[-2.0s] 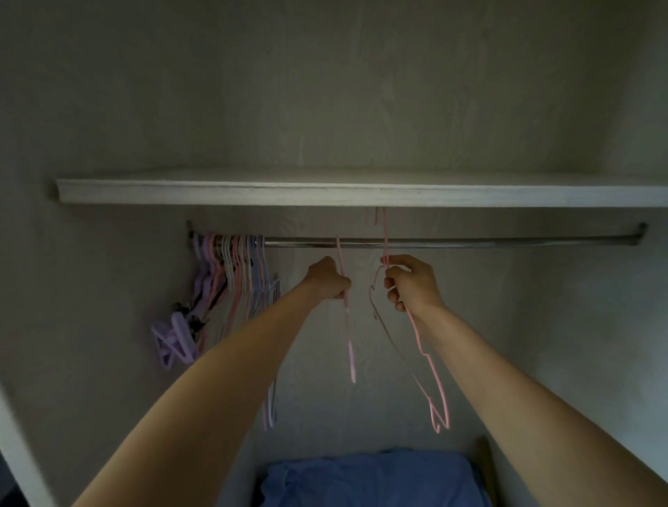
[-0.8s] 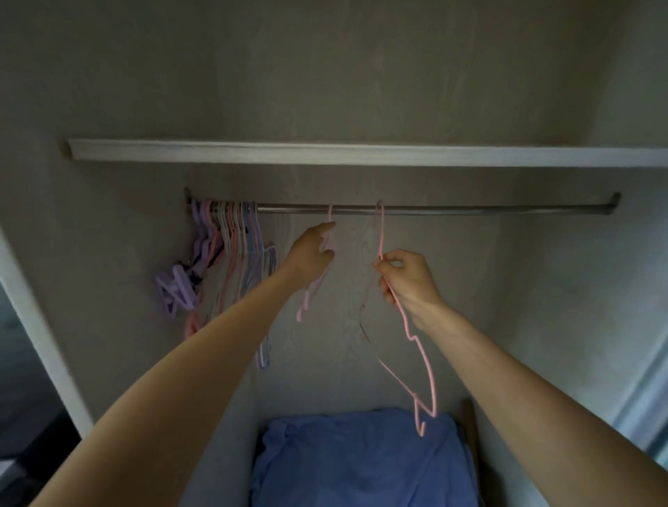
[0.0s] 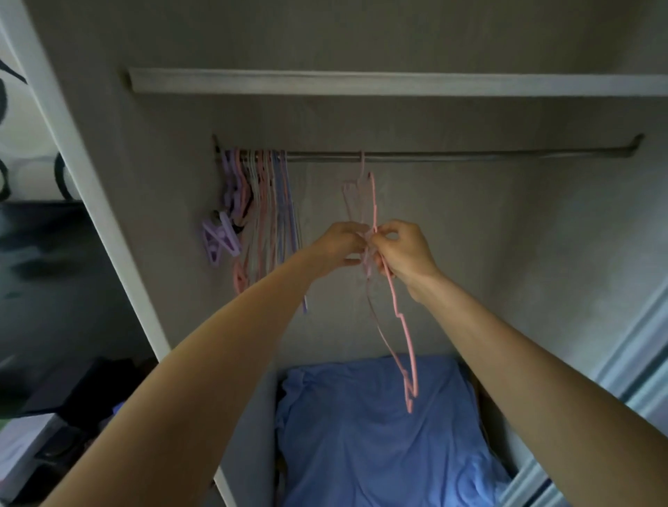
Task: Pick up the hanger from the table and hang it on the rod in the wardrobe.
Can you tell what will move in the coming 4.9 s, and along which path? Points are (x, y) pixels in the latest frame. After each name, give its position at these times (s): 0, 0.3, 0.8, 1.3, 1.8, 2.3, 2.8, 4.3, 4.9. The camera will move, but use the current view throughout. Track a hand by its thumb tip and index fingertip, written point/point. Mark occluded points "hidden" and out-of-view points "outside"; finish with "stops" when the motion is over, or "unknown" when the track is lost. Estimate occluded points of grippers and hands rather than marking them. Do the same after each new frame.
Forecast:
thin pink wire hanger: (390, 303) (411, 321) (416, 327) (346, 270) (322, 232) (312, 237) (305, 239) (296, 238) hidden
light pink plastic hanger: (360, 217) (364, 221) (361, 212) (383, 209) (383, 209) (356, 206) (354, 204) (303, 227) hidden
left hand: (367, 246)/(375, 236) (371, 252)/(373, 233) (389, 250)/(394, 237) (331, 184)/(329, 173) (307, 163)/(302, 133) (306, 176)/(309, 144) (289, 203)/(288, 166) (279, 170)/(282, 153) (388, 362)/(390, 364)
right hand: (369, 235)/(367, 236) (395, 247)/(393, 249) (391, 257)/(391, 262) (336, 209)/(331, 210) (318, 184)/(313, 184) (346, 164)/(336, 146) (344, 175)/(342, 144) (319, 188)/(313, 163) (420, 379)/(410, 378)

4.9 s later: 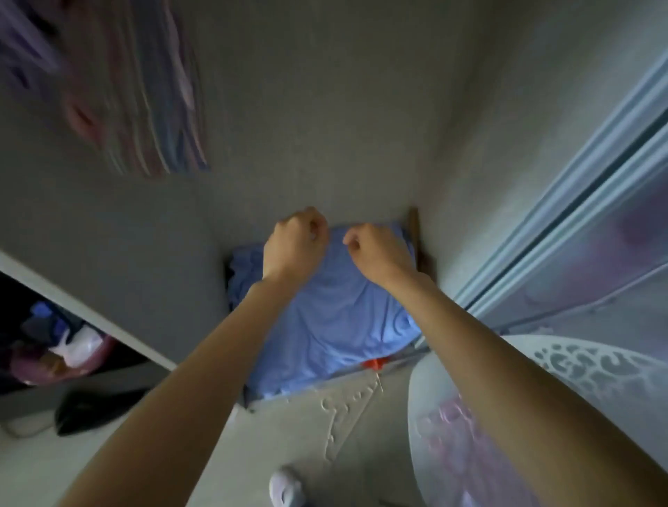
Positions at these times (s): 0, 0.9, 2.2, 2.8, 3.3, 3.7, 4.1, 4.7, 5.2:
pale pink plastic hanger: (350, 416) (350, 416) (354, 425) (395, 275) (312, 29) outside (227, 4) (175, 30) (166, 27)
left hand: (319, 225)/(322, 227) (332, 407)/(334, 401) (355, 374)/(357, 389) (374, 139)/(385, 161) outside outside outside outside outside
right hand: (356, 240)/(347, 241) (347, 419)/(354, 405) (350, 403)/(357, 388) (369, 195)/(378, 181) outside outside outside outside outside

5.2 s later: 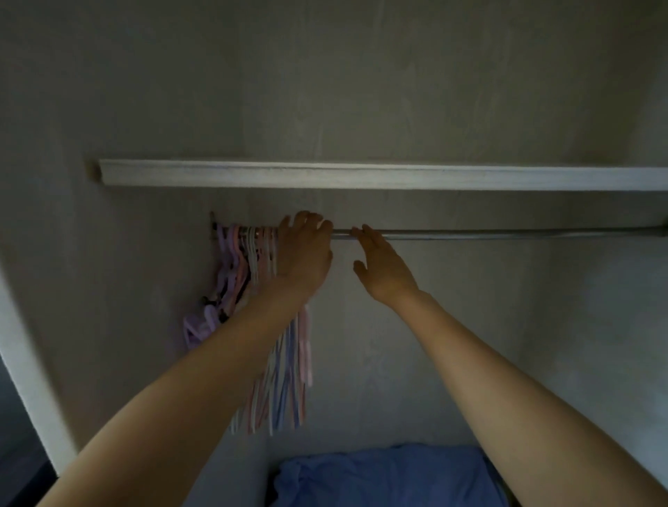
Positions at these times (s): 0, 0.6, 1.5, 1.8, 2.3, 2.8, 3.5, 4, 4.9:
left hand: (320, 247)/(326, 224) (519, 407)/(510, 401) outside outside outside outside outside outside outside
right hand: (355, 260)/(354, 225) (560, 427)/(557, 427) outside outside outside outside outside outside outside

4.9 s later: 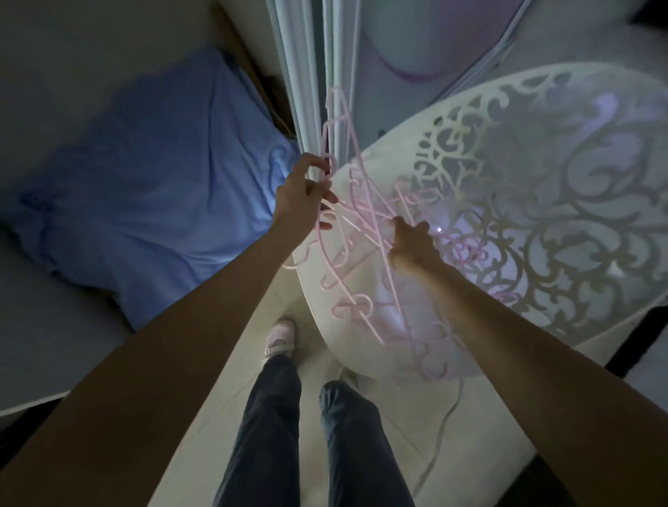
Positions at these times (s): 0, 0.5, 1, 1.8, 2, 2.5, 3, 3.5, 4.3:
pink plastic hanger: (350, 235) (260, 198) (55, 147) hidden hidden hidden hidden hidden hidden
pink plastic hanger: (384, 235) (334, 195) (181, 65) hidden hidden hidden hidden hidden hidden
left hand: (324, 184)/(330, 173) (208, 80)/(219, 73) outside unknown
right hand: (404, 246)/(396, 222) (328, 209)/(333, 203) (115, 69)/(126, 83) unknown

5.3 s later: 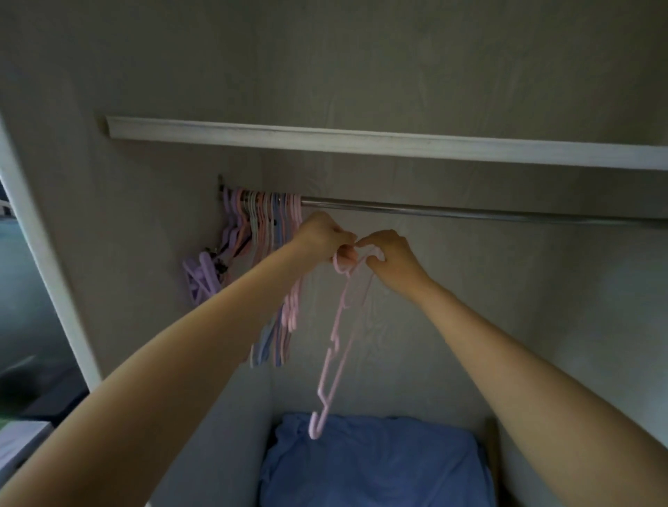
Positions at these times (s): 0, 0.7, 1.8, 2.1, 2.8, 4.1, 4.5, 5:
pink plastic hanger: (343, 324) (351, 262) (298, 278) (299, 280) hidden hidden hidden hidden
left hand: (358, 239)/(350, 251) (356, 197)/(348, 183) (302, 215)/(314, 191) (308, 216)/(315, 191) (454, 290)/(447, 284) outside outside outside
right hand: (367, 257)/(355, 246) (355, 216)/(346, 213) (364, 234)/(363, 193) (364, 237)/(364, 194) (480, 313)/(470, 308) outside outside outside

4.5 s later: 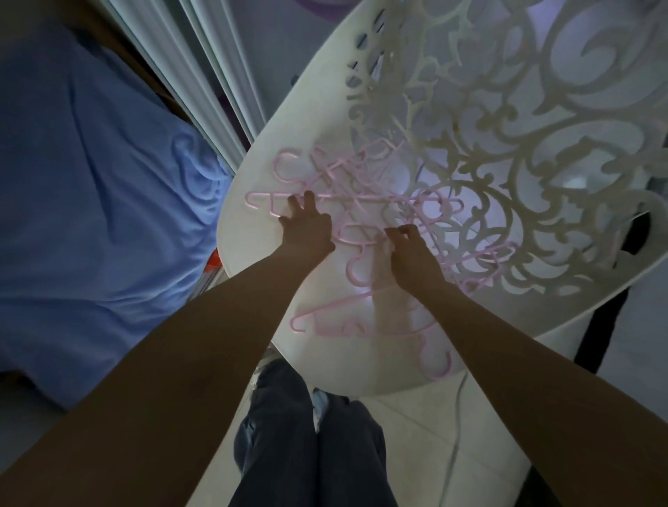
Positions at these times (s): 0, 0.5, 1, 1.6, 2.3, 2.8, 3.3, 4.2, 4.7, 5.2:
pink plastic hanger: (391, 312) (391, 312) (393, 295) (365, 273) (361, 271) (361, 272) (348, 257) (214, 99) hidden hidden
bunch of pink plastic hangers: (355, 215) (355, 215) (354, 223) (353, 208) (364, 217) (387, 218) (381, 206) (436, 109) hidden hidden
left hand: (327, 242)/(319, 223) (326, 238)/(318, 232) (331, 237)/(319, 215) (314, 218)/(314, 205) (323, 240)/(330, 212) (365, 244)/(359, 238) (355, 234)/(347, 226) (286, 122)/(300, 110) unknown
right hand: (402, 253)/(386, 227) (398, 289)/(400, 229) (416, 260)/(403, 229) (398, 239)/(391, 213) (394, 251)/(385, 241) (423, 249)/(413, 239) (402, 232)/(398, 226) (395, 161)/(395, 140) unknown

